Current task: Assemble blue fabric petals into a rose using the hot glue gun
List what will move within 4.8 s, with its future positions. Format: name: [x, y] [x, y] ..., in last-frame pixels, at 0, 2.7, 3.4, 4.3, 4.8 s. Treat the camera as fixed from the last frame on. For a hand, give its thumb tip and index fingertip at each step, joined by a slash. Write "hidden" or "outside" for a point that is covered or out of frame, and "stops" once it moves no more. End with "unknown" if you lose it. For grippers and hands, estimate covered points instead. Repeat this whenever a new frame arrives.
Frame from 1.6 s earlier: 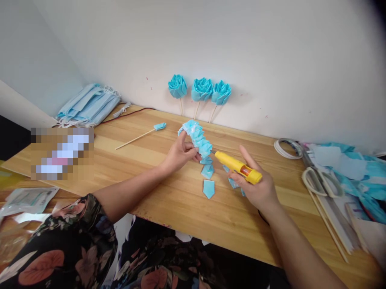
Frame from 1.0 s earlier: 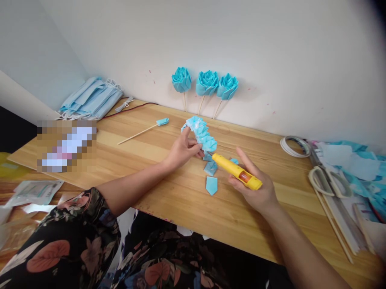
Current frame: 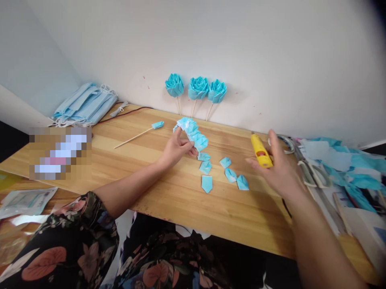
strip of joined blue fabric petals: [192, 132] [202, 138] [201, 138] [204, 139] [203, 141]

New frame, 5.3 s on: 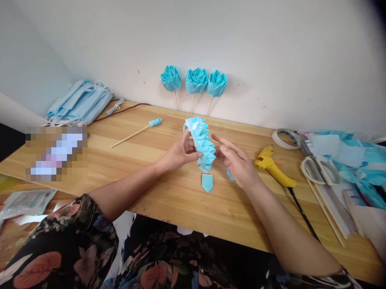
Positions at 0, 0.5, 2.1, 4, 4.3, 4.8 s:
left hand: [208, 157]/[204, 129] [208, 160]/[207, 136] [207, 156]/[203, 128] [207, 155]/[203, 130] [210, 160]/[206, 131] [202, 148]/[206, 132]
right hand: [218, 146]/[211, 135] [205, 158]/[203, 139] [218, 146]/[212, 133] unknown

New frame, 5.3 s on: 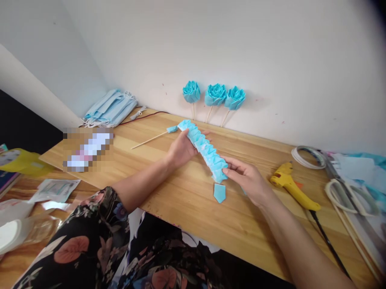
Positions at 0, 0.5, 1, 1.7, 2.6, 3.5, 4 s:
strip of joined blue fabric petals: [204, 146] [212, 151] [215, 152] [217, 153] [216, 155] [218, 154] [219, 151]
left hand: [191, 128]/[202, 127] [196, 125]/[210, 140] [219, 161]/[221, 158] [221, 167]/[224, 155] [219, 163]/[222, 152] [218, 161]/[221, 146] [220, 163]/[221, 144]
right hand: [220, 169]/[214, 157] [224, 164]/[218, 155] [222, 164]/[219, 151] [220, 165]/[216, 150] [223, 160]/[222, 161] [230, 155]/[226, 145] [221, 163]/[224, 146]

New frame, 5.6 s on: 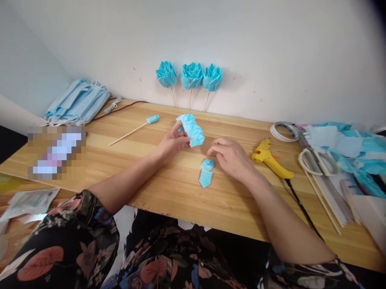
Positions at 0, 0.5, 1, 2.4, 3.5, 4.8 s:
yellow hot glue gun: [269, 158] [269, 158] [269, 158] [232, 152] [229, 154] hidden

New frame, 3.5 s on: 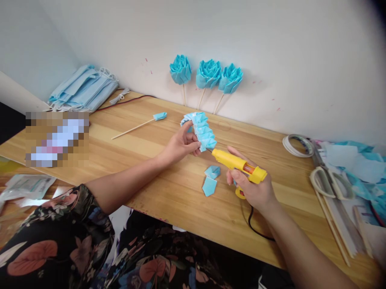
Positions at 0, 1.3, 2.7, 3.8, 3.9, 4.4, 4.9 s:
yellow hot glue gun: [239, 165] hidden hidden [274, 157] stops
strip of joined blue fabric petals: [202, 129] [201, 129] [202, 131] [207, 133] [207, 133] [207, 134] [209, 135]
folded blue fabric petal: [232, 164] [232, 164] [232, 163] [212, 154] stops
left hand: [205, 145]/[201, 122] [204, 144]/[201, 121] [205, 146]/[202, 124] [209, 148]/[206, 124] [209, 149]/[206, 124] [210, 152]/[205, 123] [214, 157]/[212, 127]

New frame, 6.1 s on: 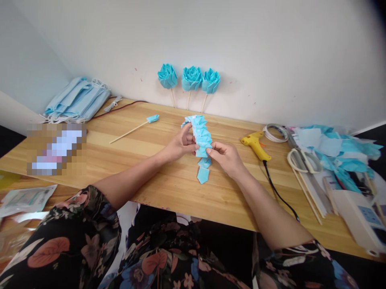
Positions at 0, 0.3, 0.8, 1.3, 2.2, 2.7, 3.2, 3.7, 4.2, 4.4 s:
strip of joined blue fabric petals: [201, 132] [196, 130] [195, 129] [197, 131] [200, 132] [201, 135] [202, 140] [198, 121] [196, 130] [193, 131]
left hand: [202, 147]/[200, 123] [199, 142]/[195, 120] [199, 140]/[194, 119] [201, 145]/[197, 123] [202, 150]/[202, 126] [202, 149]/[204, 128] [189, 124]/[196, 131] [187, 103]/[192, 108] [202, 136]/[198, 143] [201, 139]/[194, 144]
right hand: [205, 150]/[208, 155] [216, 143]/[211, 140] [207, 147]/[204, 146] [203, 150]/[206, 158] [203, 151]/[203, 155] [203, 152]/[203, 156] [208, 153]/[204, 154] [207, 140]/[210, 146] [204, 138]/[204, 142] [202, 137]/[202, 145]

